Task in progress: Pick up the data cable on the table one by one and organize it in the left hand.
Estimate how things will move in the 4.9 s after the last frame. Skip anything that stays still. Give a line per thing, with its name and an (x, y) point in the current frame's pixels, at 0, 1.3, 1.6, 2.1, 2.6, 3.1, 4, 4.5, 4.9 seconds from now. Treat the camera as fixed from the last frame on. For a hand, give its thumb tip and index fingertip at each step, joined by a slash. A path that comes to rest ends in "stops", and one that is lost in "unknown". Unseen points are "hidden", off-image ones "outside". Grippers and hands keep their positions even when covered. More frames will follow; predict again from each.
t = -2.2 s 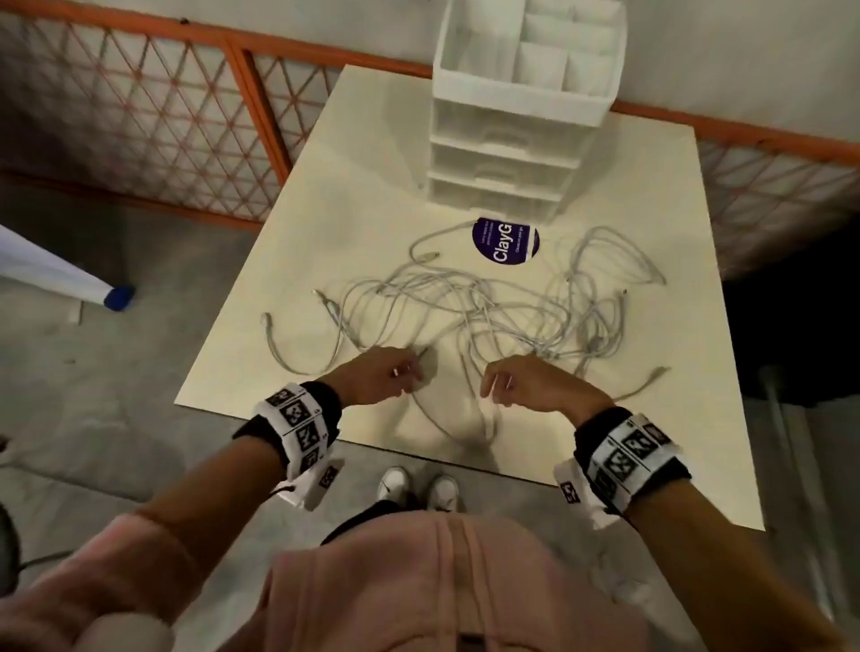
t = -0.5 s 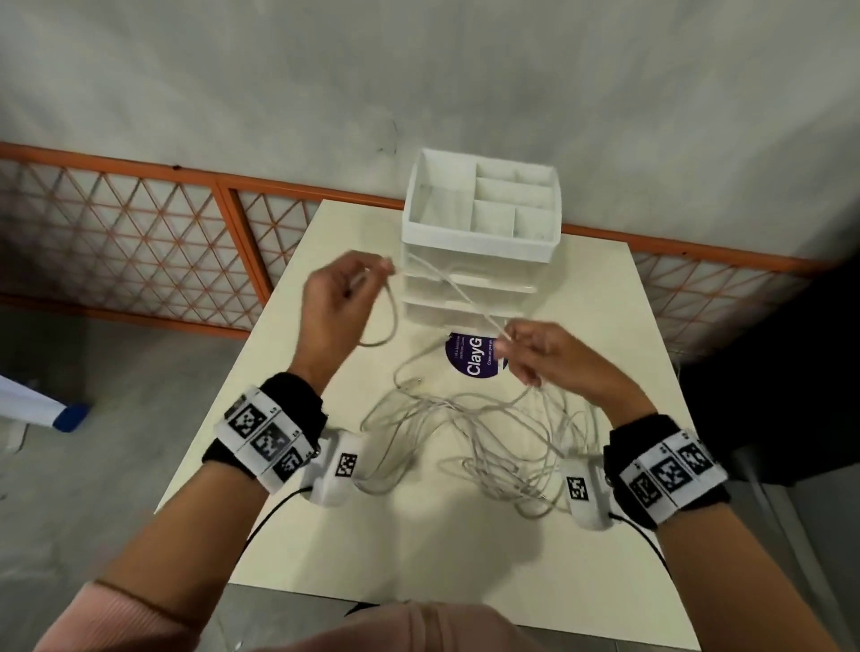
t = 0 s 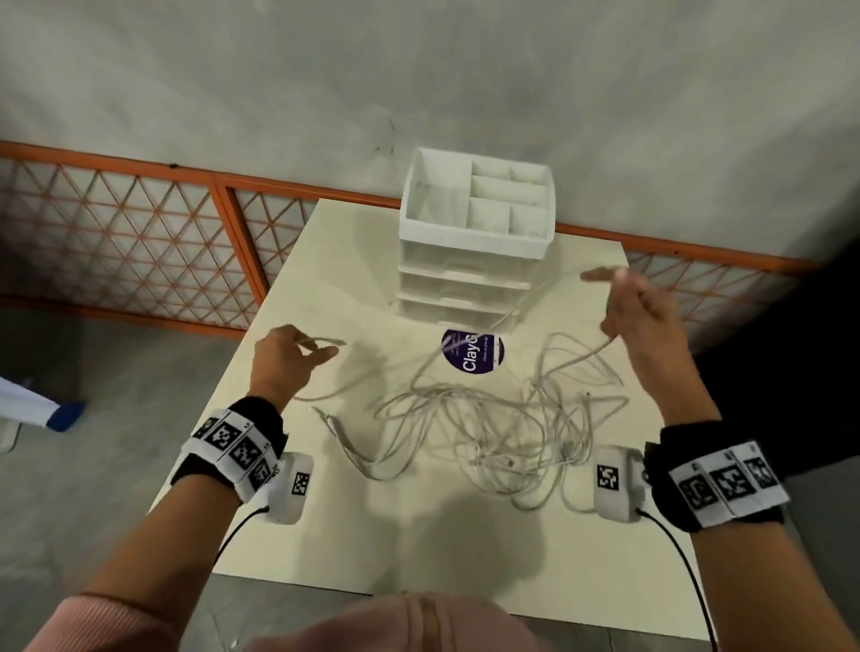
bunch of white data cables: (470, 417) (456, 407) (446, 416) (404, 398) (422, 387) (469, 396) (496, 394) (495, 391) (499, 407)
left hand: (333, 344)/(310, 350) (322, 318)/(324, 339) (310, 356)/(325, 356) (366, 357)/(381, 373) (393, 295)/(404, 323) (397, 291)/(387, 296) (390, 309)/(359, 290) (467, 252)/(450, 268) (353, 290)/(339, 292)
right hand: (617, 266)/(586, 282) (404, 387)/(404, 389) (335, 455)/(344, 445) (371, 373)/(381, 368) (370, 397)/(368, 381) (485, 335)/(486, 357) (531, 313)/(517, 330) (510, 327)/(507, 344) (564, 295)/(547, 314)

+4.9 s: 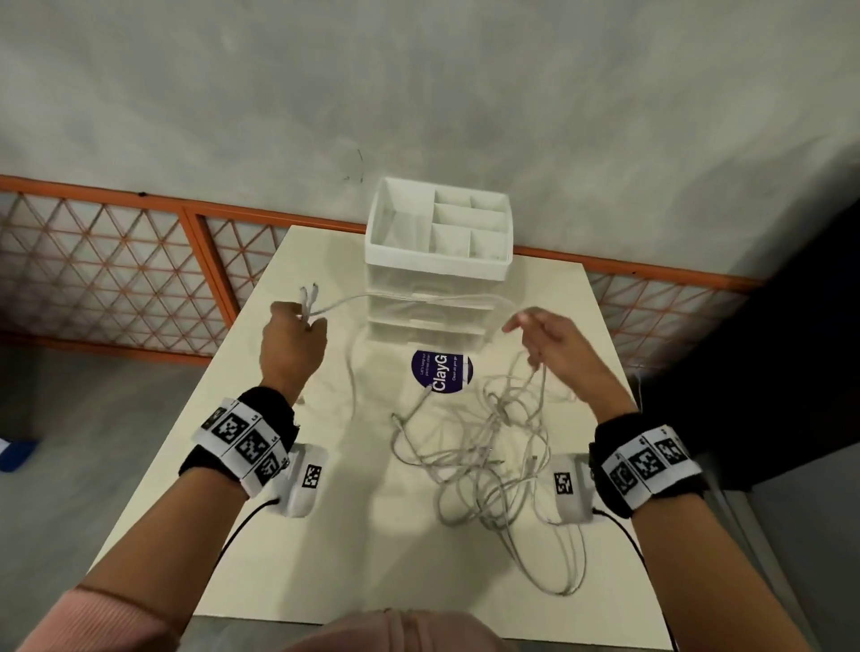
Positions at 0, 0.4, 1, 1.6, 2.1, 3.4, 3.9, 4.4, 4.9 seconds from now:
bunch of white data cables: (464, 423) (459, 419) (426, 420) (291, 388) (337, 402) (380, 395) (372, 398) (407, 403) (362, 399)
left hand: (317, 312)/(304, 315) (448, 310)/(456, 319) (326, 282)/(308, 312) (280, 342)/(262, 368) (343, 367)/(314, 341) (374, 340)/(379, 367) (283, 302)/(293, 329) (420, 356)/(416, 372) (286, 325)/(272, 349)
right hand: (519, 314)/(504, 331) (454, 287)/(453, 310) (478, 366)/(490, 385) (384, 387)/(380, 376) (395, 386)/(402, 392) (388, 304)/(380, 325) (486, 375)/(498, 391) (427, 361)/(429, 382) (500, 343)/(496, 353)

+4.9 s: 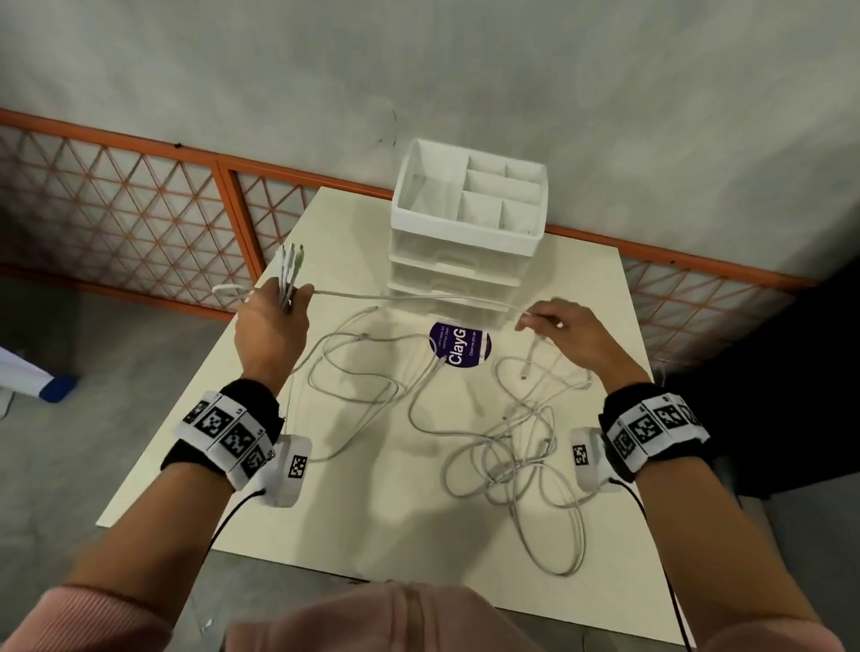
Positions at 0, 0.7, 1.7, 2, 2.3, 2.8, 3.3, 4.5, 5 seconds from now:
bunch of white data cables: (376, 363) (338, 368) (380, 368) (371, 370) (414, 363) (401, 360) (363, 345) (379, 355) (395, 359)
left hand: (306, 282)/(291, 305) (312, 319)/(296, 341) (386, 311)/(395, 331) (353, 283)/(354, 308) (452, 356)/(447, 374) (437, 329)/(435, 348) (322, 280)/(316, 295) (430, 327)/(423, 345) (453, 331)/(459, 338)
right hand: (521, 320)/(516, 330) (431, 394)/(425, 396) (422, 398)/(428, 412) (519, 398)/(522, 424) (472, 341)/(470, 370) (472, 342)/(473, 375) (540, 298)/(536, 305) (561, 360)/(559, 344) (496, 317)/(493, 324)

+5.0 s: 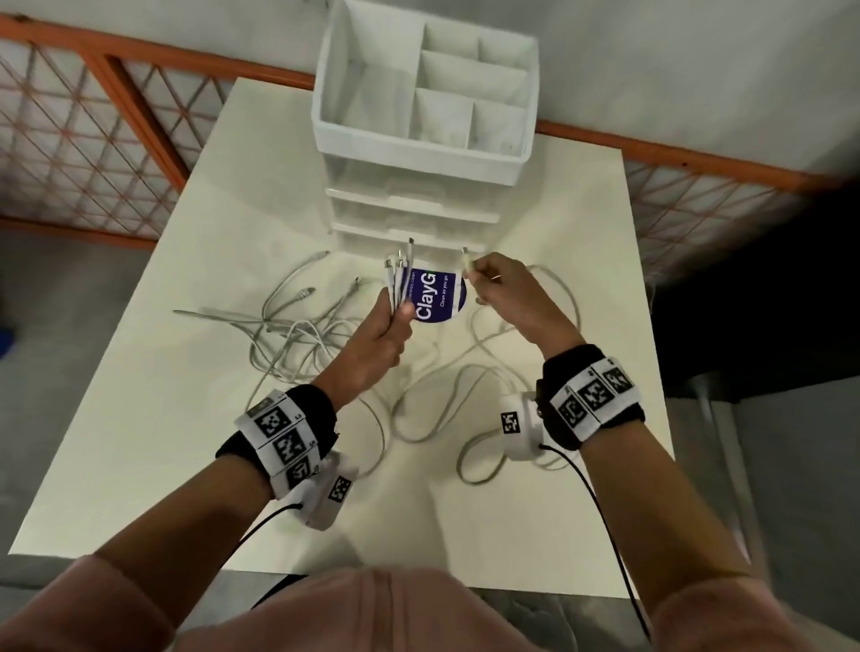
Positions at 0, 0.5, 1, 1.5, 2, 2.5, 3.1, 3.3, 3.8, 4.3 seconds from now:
bunch of white data cables: (343, 336) (335, 358) (306, 384) (295, 368) (299, 385) (336, 366) (302, 378) (318, 377) (336, 366) (360, 394)
left hand: (412, 300)/(420, 310) (380, 296)/(389, 313) (260, 275)/(274, 312) (192, 232)/(210, 258) (252, 261)/(258, 291) (410, 360)/(393, 361) (242, 251)/(266, 284) (274, 278)/(294, 308) (387, 326)/(380, 354) (406, 332)/(411, 377)
right hand: (469, 269)/(466, 276) (387, 259)/(401, 281) (363, 363)/(368, 346) (437, 411)/(446, 388) (472, 453)/(469, 433) (406, 318)/(420, 341) (464, 366)/(469, 351) (519, 390)/(523, 394) (503, 363)/(495, 360) (436, 273)/(432, 244)

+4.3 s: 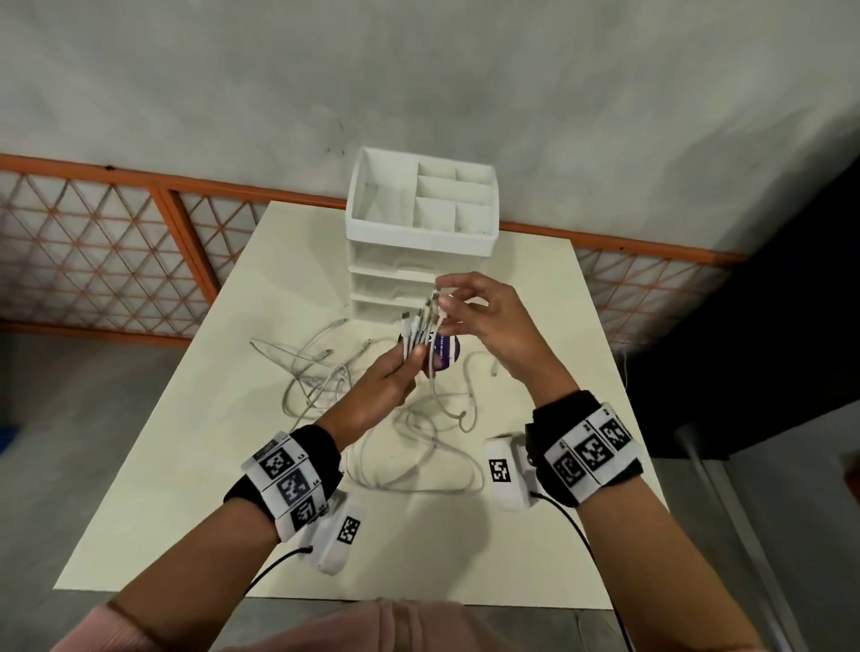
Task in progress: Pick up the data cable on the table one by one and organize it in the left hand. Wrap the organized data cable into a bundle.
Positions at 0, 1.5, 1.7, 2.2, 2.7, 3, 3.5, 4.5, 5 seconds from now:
bunch of white data cables: (390, 390) (398, 389) (400, 390) (400, 390) (410, 390) (409, 364) (375, 323) (425, 268) (414, 343)
left hand: (422, 342)/(428, 370) (428, 339)/(445, 372) (433, 337)/(448, 369) (422, 320)/(442, 349) (444, 318)/(455, 351) (410, 267)/(422, 298) (272, 185)/(279, 233) (335, 225)/(335, 250) (344, 361)/(316, 347)
right hand: (441, 299)/(436, 283) (430, 310)/(414, 294) (434, 307)/(414, 295) (442, 296)/(449, 293) (430, 291)/(438, 281) (393, 350)/(393, 328) (419, 345)/(435, 358) (482, 347)/(498, 354) (480, 313)/(499, 335)

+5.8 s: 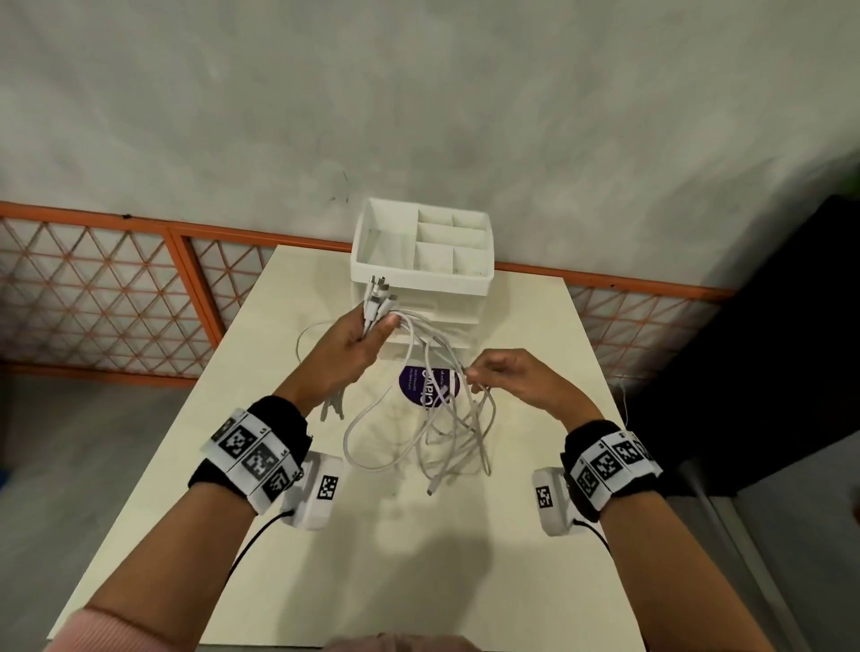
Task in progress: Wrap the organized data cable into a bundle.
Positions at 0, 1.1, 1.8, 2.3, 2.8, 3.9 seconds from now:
bunch of white data cables: (410, 363) (397, 349) (421, 316) (422, 338) (422, 332) (407, 359)
left hand: (397, 311)/(410, 320) (377, 300)/(377, 298) (421, 248)/(415, 240) (424, 289)/(415, 287) (428, 285)/(409, 275) (376, 270)/(372, 303)
right hand: (468, 376)/(467, 383) (499, 379)/(498, 390) (488, 400)/(486, 407) (503, 331)/(496, 318) (461, 398)/(477, 328) (393, 375)/(398, 393)

